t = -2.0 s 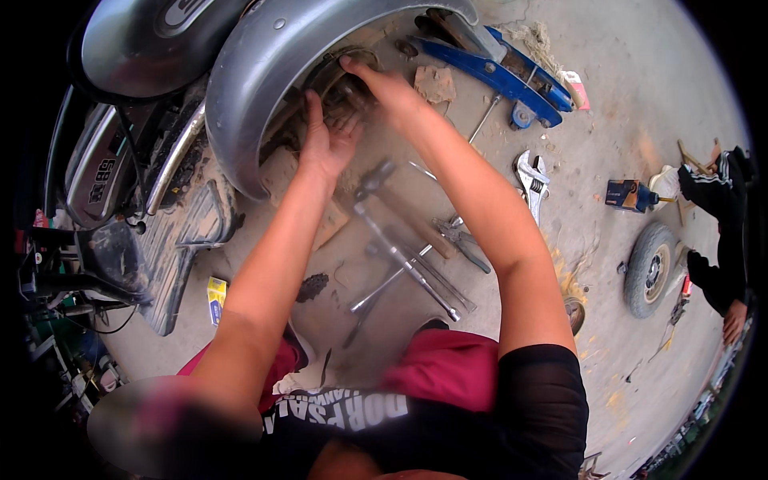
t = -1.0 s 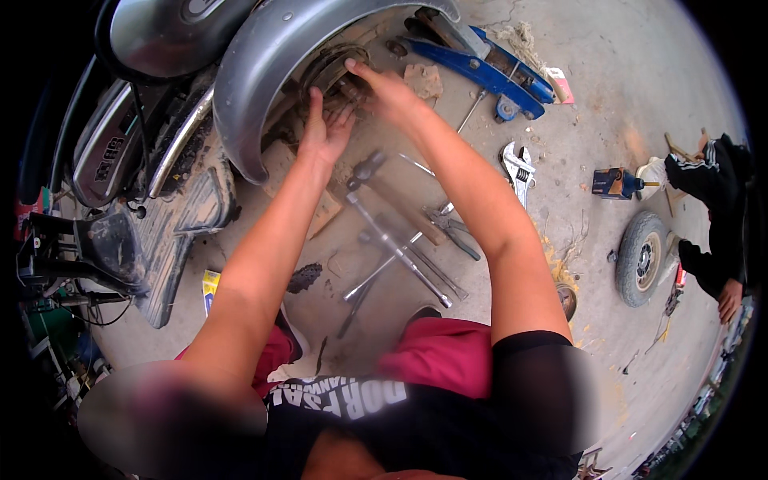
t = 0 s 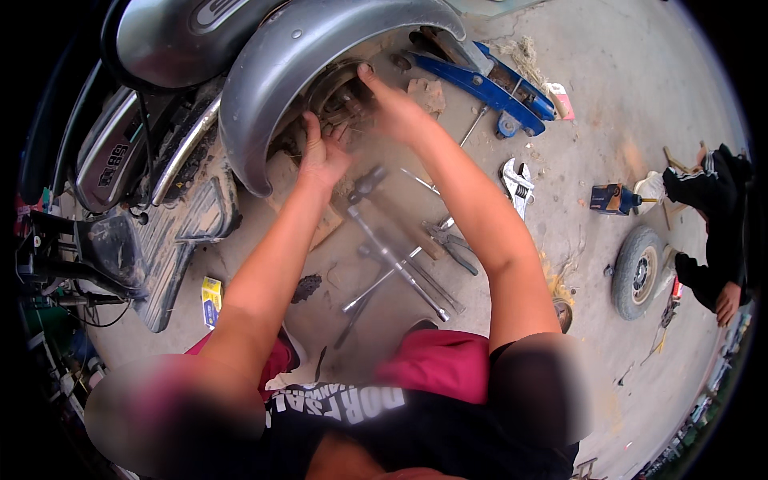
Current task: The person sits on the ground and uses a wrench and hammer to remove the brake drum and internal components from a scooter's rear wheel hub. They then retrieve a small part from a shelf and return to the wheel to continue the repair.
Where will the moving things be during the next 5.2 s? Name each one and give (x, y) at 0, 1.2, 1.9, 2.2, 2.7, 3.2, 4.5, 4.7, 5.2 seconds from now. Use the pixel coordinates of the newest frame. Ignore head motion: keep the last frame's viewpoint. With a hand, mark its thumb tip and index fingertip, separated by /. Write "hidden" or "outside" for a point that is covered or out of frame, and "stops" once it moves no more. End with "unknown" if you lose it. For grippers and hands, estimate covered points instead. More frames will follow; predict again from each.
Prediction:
rusty curved brake shoe assembly: (336, 89) (344, 95) (375, 112) (456, 170) (518, 235) (604, 330) (577, 349) stops
left hand: (307, 109)/(340, 106) (325, 135)/(345, 145) (338, 225)/(353, 234) (353, 235)/(363, 243) (346, 184)/(355, 185) (367, 190)/(373, 191) (320, 231)/(325, 229) stops
right hand: (358, 78)/(353, 89) (359, 88)/(377, 99) (391, 108)/(407, 113) (458, 170)/(474, 171) (521, 250)/(520, 248) (600, 347)/(599, 344) (361, 122)/(358, 112) (324, 137)/(322, 128) (423, 183)/(424, 178)

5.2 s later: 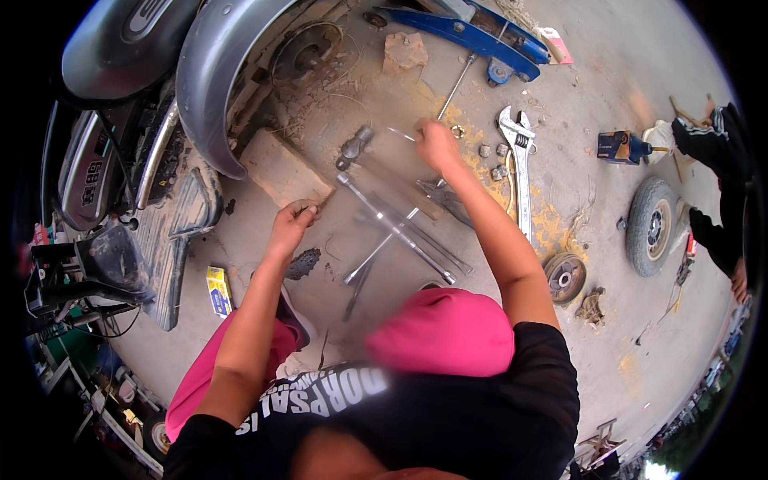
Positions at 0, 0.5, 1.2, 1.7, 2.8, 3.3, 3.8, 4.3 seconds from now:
left hand: (313, 209)/(317, 206) (321, 211)/(325, 211) (368, 265)/(360, 257) (380, 277)/(373, 271) (216, 78)/(188, 40) (224, 88)/(192, 38) (229, 86)/(201, 33) (234, 84)/(204, 31)
right hand: (415, 140)/(416, 135) (466, 170)/(466, 166) (437, 241)/(441, 236) (498, 170)/(499, 163) (518, 170)/(523, 165) (580, 160)/(584, 162) (359, 56)/(362, 54) (352, 77)/(350, 68)

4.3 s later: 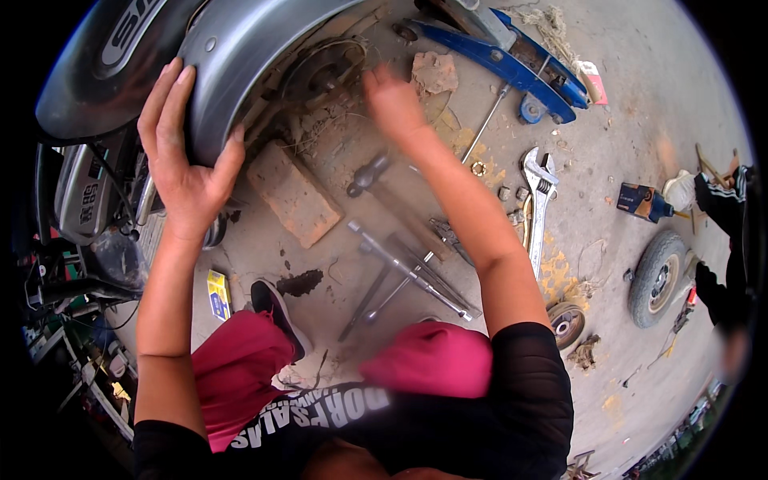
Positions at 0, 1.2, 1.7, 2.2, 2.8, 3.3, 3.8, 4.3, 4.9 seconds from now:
right hand: (372, 98)/(371, 88) (340, 113)/(346, 98) (332, 111)/(330, 98) (348, 102)/(347, 87) (335, 104)/(334, 91) (330, 113)/(336, 106) (420, 225)/(433, 211) (465, 344)/(474, 349) (466, 335)/(473, 349)

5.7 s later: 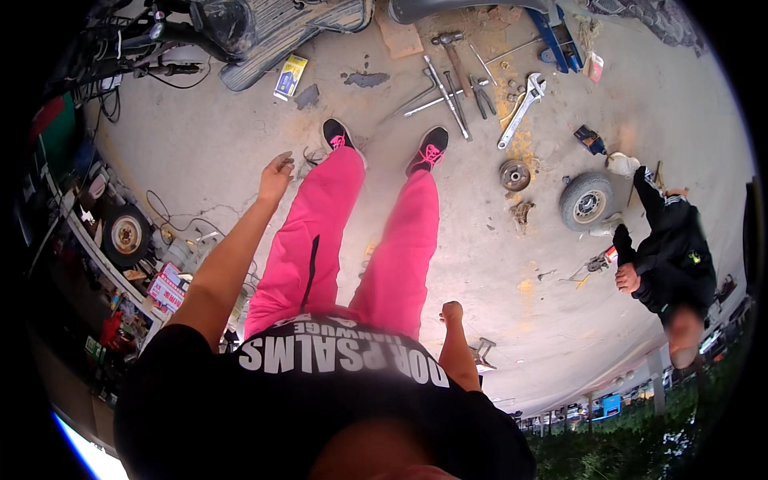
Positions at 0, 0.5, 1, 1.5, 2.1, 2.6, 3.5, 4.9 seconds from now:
left hand: (289, 165)/(291, 153) (292, 347)/(295, 340) (304, 315)/(311, 316) (216, 279)/(222, 272) (194, 266)/(199, 261) (133, 270)/(136, 266) (121, 256)/(124, 251) (114, 264)/(116, 260)
right hand: (445, 306)/(441, 307) (511, 266)/(514, 268) (415, 116)/(428, 118) (203, 117)/(209, 110) (123, 114)/(125, 110) (104, 175)/(104, 173) (89, 179)/(89, 176) (98, 247)/(100, 244)

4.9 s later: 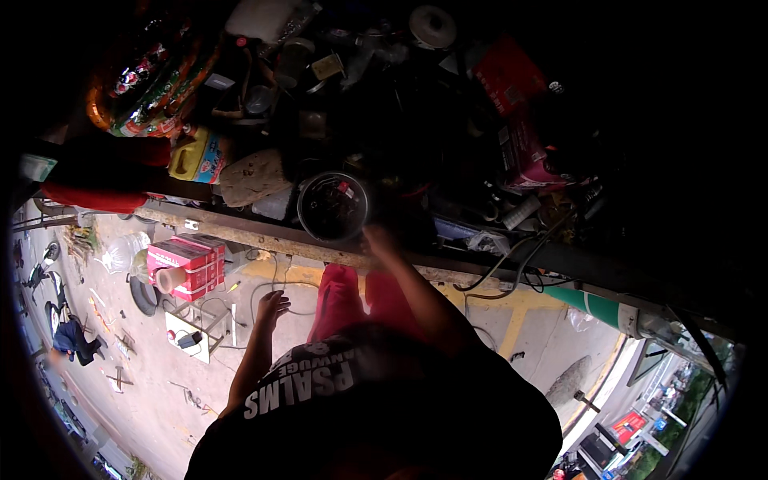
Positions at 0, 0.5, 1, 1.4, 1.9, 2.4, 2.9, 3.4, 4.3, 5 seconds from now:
round metal bowl of small parts: (334, 205) (331, 210) (329, 202) (333, 210) (309, 296) (292, 294) (299, 295) (308, 253) (329, 208) (329, 208)
small thin metal tool: hidden hidden hidden hidden hidden hidden hidden (359, 203) (332, 282) (297, 429)
left hand: (278, 293)/(282, 292) (308, 221)/(307, 218) (310, 207)/(310, 208) (311, 220)/(314, 218) (300, 315)/(302, 297) (292, 322)/(293, 304) (295, 322)/(297, 307) (299, 282)/(299, 264) (297, 267)/(304, 256) (283, 439)/(283, 432)
right hand: (362, 228)/(363, 231) (343, 221)/(344, 225) (348, 216)/(345, 220) (352, 223)/(350, 233) (339, 304)/(342, 312) (374, 228)/(380, 211) (382, 225)/(377, 204) (364, 220)/(366, 208) (358, 289)/(351, 285) (298, 419)/(303, 421)

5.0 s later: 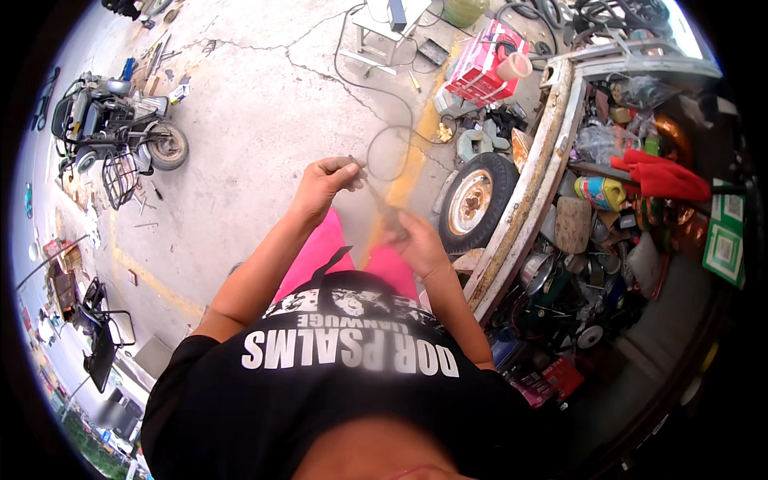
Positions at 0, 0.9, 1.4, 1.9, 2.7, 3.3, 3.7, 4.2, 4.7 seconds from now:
small thin metal tool: (377, 199) (274, 46) hidden hidden outside (142, 20) (140, 36) (133, 35) (127, 39)
left hand: (356, 166)/(362, 167) (220, 263)/(227, 263) (191, 150)/(193, 154) (150, 72)/(152, 73) (127, 57)/(130, 61) (132, 44)/(137, 45) (137, 48)/(140, 47) (130, 35)/(135, 30) (120, 43)/(123, 44)
right hand: (404, 213)/(386, 211) (269, 55)/(275, 51) (315, 29)/(321, 31) outside outside (143, 20)/(146, 19) (140, 35)/(143, 32) (131, 36)/(132, 37) (124, 42)/(125, 44)

